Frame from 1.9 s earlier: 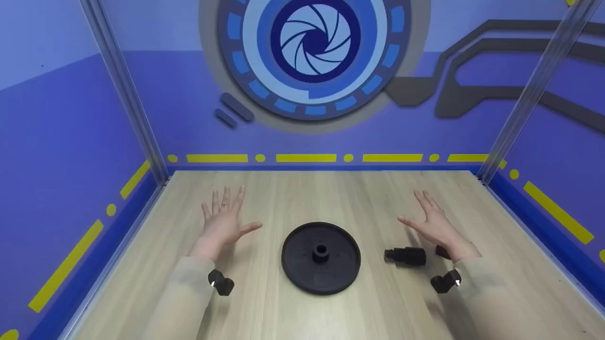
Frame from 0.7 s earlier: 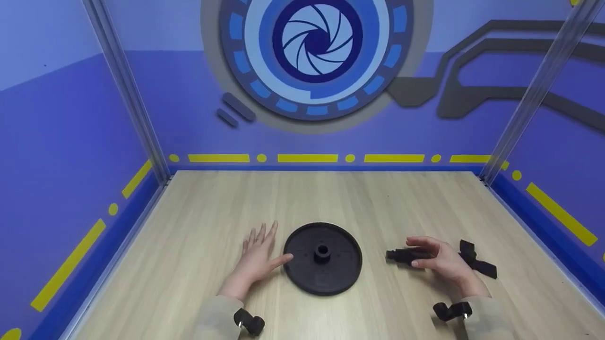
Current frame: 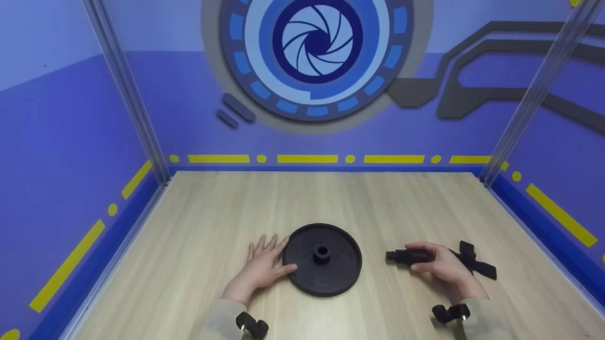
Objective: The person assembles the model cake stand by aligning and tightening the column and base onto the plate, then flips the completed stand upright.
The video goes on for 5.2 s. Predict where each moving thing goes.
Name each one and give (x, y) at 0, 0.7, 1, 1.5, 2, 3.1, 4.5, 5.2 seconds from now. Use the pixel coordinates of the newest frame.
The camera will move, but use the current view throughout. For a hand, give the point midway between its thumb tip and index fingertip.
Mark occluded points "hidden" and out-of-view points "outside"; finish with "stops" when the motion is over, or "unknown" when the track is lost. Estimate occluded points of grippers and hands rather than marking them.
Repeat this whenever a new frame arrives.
black cylindrical column: (407, 256) (407, 253) (404, 247) (395, 244) (373, 230) (326, 234) (323, 246) (323, 247)
right hand: (409, 258) (410, 255) (410, 250) (399, 241) (378, 225) (332, 228) (327, 238) (327, 237)

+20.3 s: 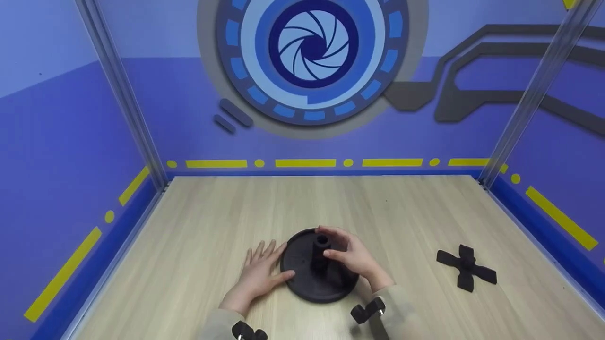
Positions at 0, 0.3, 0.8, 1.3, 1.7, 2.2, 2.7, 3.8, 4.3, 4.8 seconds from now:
right hand: (324, 242) (324, 243) (324, 243) (323, 244) (324, 244) (324, 244) (324, 244) (362, 240) (399, 239) (449, 241)

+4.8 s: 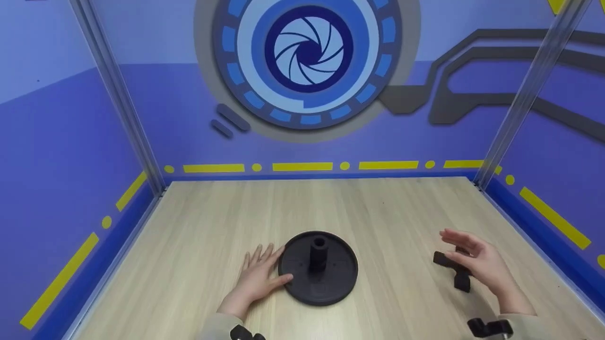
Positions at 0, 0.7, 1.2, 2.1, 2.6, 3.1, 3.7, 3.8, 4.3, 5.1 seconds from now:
black cross-shaped base: (461, 267) (461, 267) (463, 267) (460, 265) (452, 258) (447, 247) (436, 252) (433, 255) (423, 246) (382, 231)
right hand: (445, 242) (478, 262) (478, 272) (476, 271) (466, 264) (464, 259) (457, 253) (456, 252) (445, 247) (405, 230)

